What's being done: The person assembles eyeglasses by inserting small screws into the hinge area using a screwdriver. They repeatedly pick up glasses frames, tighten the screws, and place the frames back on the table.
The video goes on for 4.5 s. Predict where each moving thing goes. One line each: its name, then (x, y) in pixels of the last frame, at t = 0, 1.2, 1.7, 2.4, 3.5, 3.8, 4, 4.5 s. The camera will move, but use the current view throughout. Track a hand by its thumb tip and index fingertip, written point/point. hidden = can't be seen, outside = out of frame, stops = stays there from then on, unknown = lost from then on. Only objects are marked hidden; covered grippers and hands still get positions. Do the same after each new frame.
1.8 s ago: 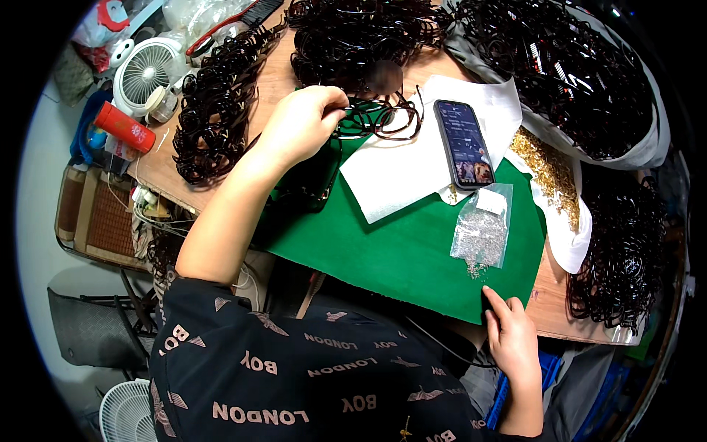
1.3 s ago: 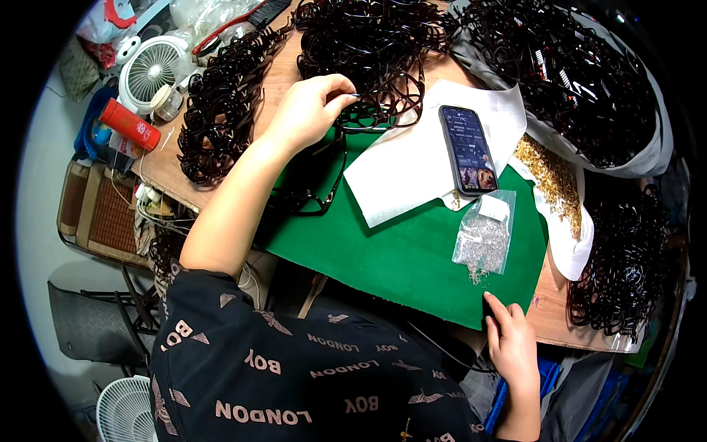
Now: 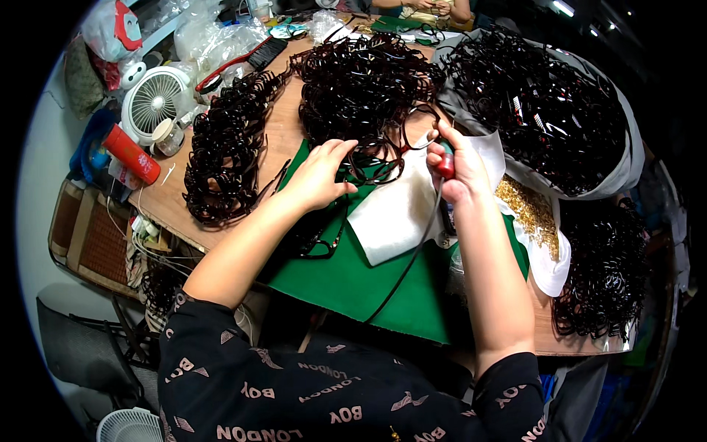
green and red electric screwdriver: (445, 161) hidden (478, 344) (453, 349) (476, 336) (481, 332) (465, 361) (452, 356)
dark tortoiseshell glasses frame: (373, 164) (441, 348) (446, 355) (437, 364) (391, 286) (420, 333) (439, 364) (437, 367)
left hand: (353, 187)/(357, 139) (426, 285)/(440, 303) (431, 295)/(442, 308) (431, 300)/(445, 312) (419, 325)/(428, 305) (380, 316)/(416, 290) (421, 299)/(448, 306) (425, 305)/(449, 315)
right hand: (442, 124)/(439, 133) (482, 345)/(480, 322) (467, 347)/(464, 320) (447, 332)/(435, 324) (479, 334)/(481, 315) (474, 337)/(470, 316) (462, 341)/(444, 327) (452, 332)/(432, 326)

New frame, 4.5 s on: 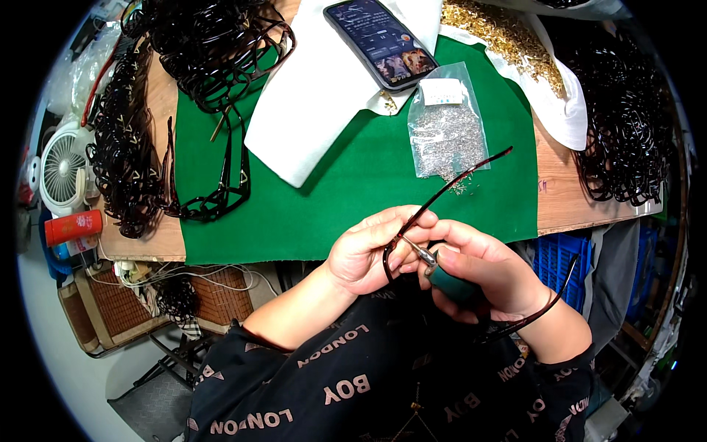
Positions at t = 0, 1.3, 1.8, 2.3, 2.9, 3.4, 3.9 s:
green and red electric screwdriver: (451, 282) (495, 242) (502, 220) hidden hidden (466, 272) (465, 277)
dark tortoiseshell glasses frame: (431, 309) hidden (208, 221) stops
dark tortoiseshell glasses frame: hidden hidden (277, 233) (303, 204) (448, 285) (438, 306) (441, 311)
left hand: (388, 213)/(430, 216) (231, 147)/(218, 129) (155, 152)/(184, 131) (147, 291)/(117, 241) (394, 206)/(434, 191) (397, 211)/(437, 196) (405, 221)/(447, 206)
right hand: (440, 248)/(410, 239) (499, 220)/(475, 198) (496, 221)/(496, 190) (491, 220)/(486, 190) (496, 225)/(489, 192) (453, 246)/(419, 228) (454, 249)/(420, 241)

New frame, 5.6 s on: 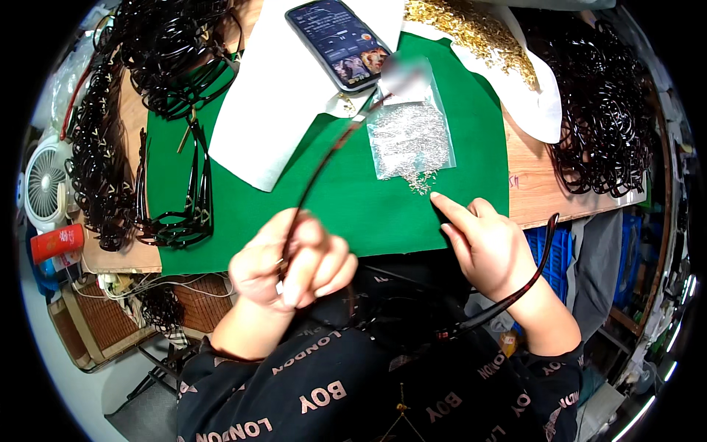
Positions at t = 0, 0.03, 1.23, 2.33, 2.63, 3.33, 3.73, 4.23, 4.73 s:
green and red electric screwdriver: hidden hidden (453, 251) (473, 211) (461, 210) hidden hidden (431, 257) (420, 278)
dark tortoiseshell glasses frame: (359, 315) (362, 313) (348, 353) (184, 265) stops
dark tortoiseshell glasses frame: hidden hidden hidden (161, 90) (130, 268) (348, 316) (387, 299) (390, 309) (396, 313)
left hand: (261, 246)/(290, 260) (274, 239)/(308, 245) (320, 320)/(362, 240) (128, 98)/(137, 88) (63, 154)/(76, 86) (220, 246)/(257, 177) (336, 210)/(369, 179) (344, 215)/(358, 159) (349, 224)/(369, 173)
right hand: (452, 228)/(442, 199) (453, 228)/(442, 199) (451, 218)/(413, 212) (471, 214)/(466, 187) (454, 212)/(449, 184) (453, 223)/(444, 192) (454, 226)/(444, 195) (427, 254)/(404, 225) (402, 245)/(376, 243)

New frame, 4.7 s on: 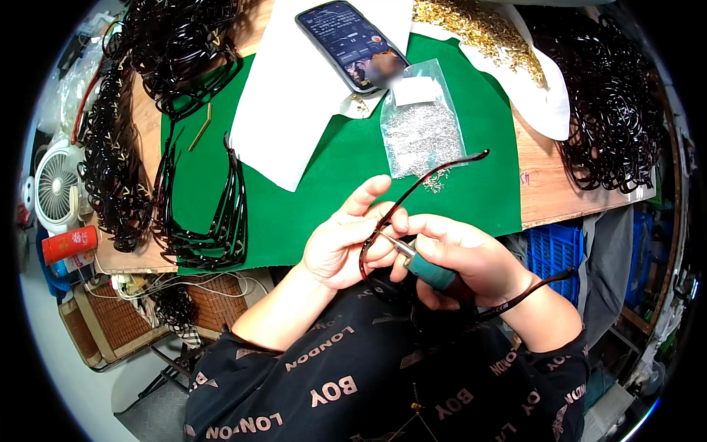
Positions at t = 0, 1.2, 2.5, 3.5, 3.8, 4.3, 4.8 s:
green and red electric screwdriver: (434, 273) hidden (435, 271) (495, 256) (509, 190) (515, 179) (530, 176)
dark tortoiseshell glasses frame: (411, 307) (286, 209) (414, 305) (444, 342) (328, 296) (220, 237) (232, 256)
left hand: (365, 221)/(384, 172) (343, 265)/(334, 237) (370, 204)/(404, 208) (405, 266)/(450, 253) (243, 328)/(222, 311) (252, 226)/(235, 212) (116, 206)/(102, 208)
right hand: (416, 240)/(391, 240) (476, 217)/(468, 189) (417, 238)/(392, 233) (499, 225)/(466, 211) (509, 160)/(490, 153) (522, 147)/(497, 147) (531, 145)/(515, 148)

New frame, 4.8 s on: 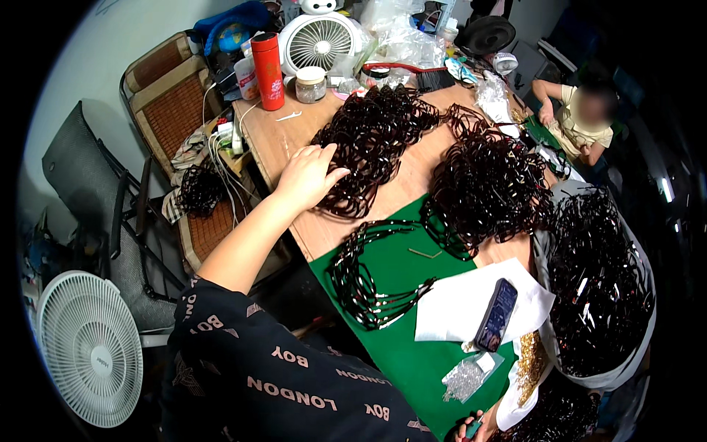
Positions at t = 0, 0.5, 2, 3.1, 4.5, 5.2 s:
green and red electric screwdriver: (473, 429) (474, 423) (483, 415) stops
large bundle of dark glasses frames: (370, 146) (366, 151) (356, 146) (341, 150) (491, 327) outside
left hand: (343, 169)/(333, 143) (376, 138)/(355, 132) (313, 195)/(288, 163) (295, 210)/(268, 180) (650, 270)/(648, 266) outside
right hand: (489, 418)/(481, 413) (490, 411)/(482, 409) (410, 326)/(416, 296) (385, 113)/(385, 115) (550, 371)/(528, 320) outside

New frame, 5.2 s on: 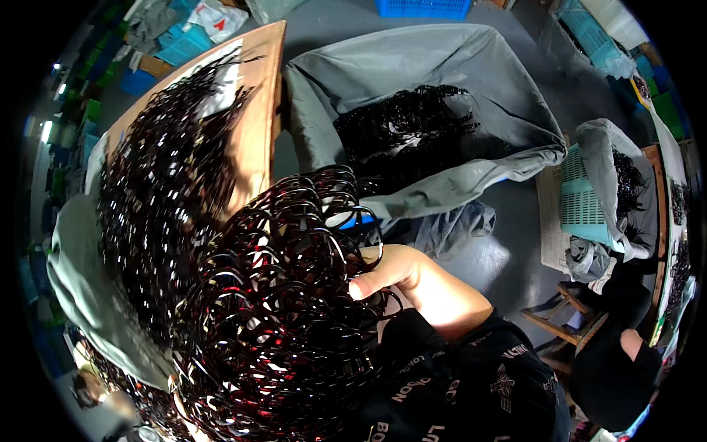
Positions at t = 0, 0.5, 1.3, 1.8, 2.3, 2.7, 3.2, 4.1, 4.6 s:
green and red electric screwdriver: (260, 415) (260, 415) (260, 415) (260, 415) (260, 415) (260, 415) (261, 411) outside outside
large bundle of dark glasses frames: (276, 320) (368, 189) (395, 113) (395, 109) (395, 109) hidden hidden hidden hidden
left hand: (262, 113)/(261, 103) (229, 162)/(234, 145) (378, 133)/(346, 115) (375, 132)/(355, 122) (358, 399)/(352, 382) outside outside outside outside
right hand: (353, 307)/(297, 276) (454, 154)/(419, 174) (422, 93)/(438, 106) (420, 72)/(422, 74) outside/(437, 402) outside (264, 407)/(243, 398) outside outside

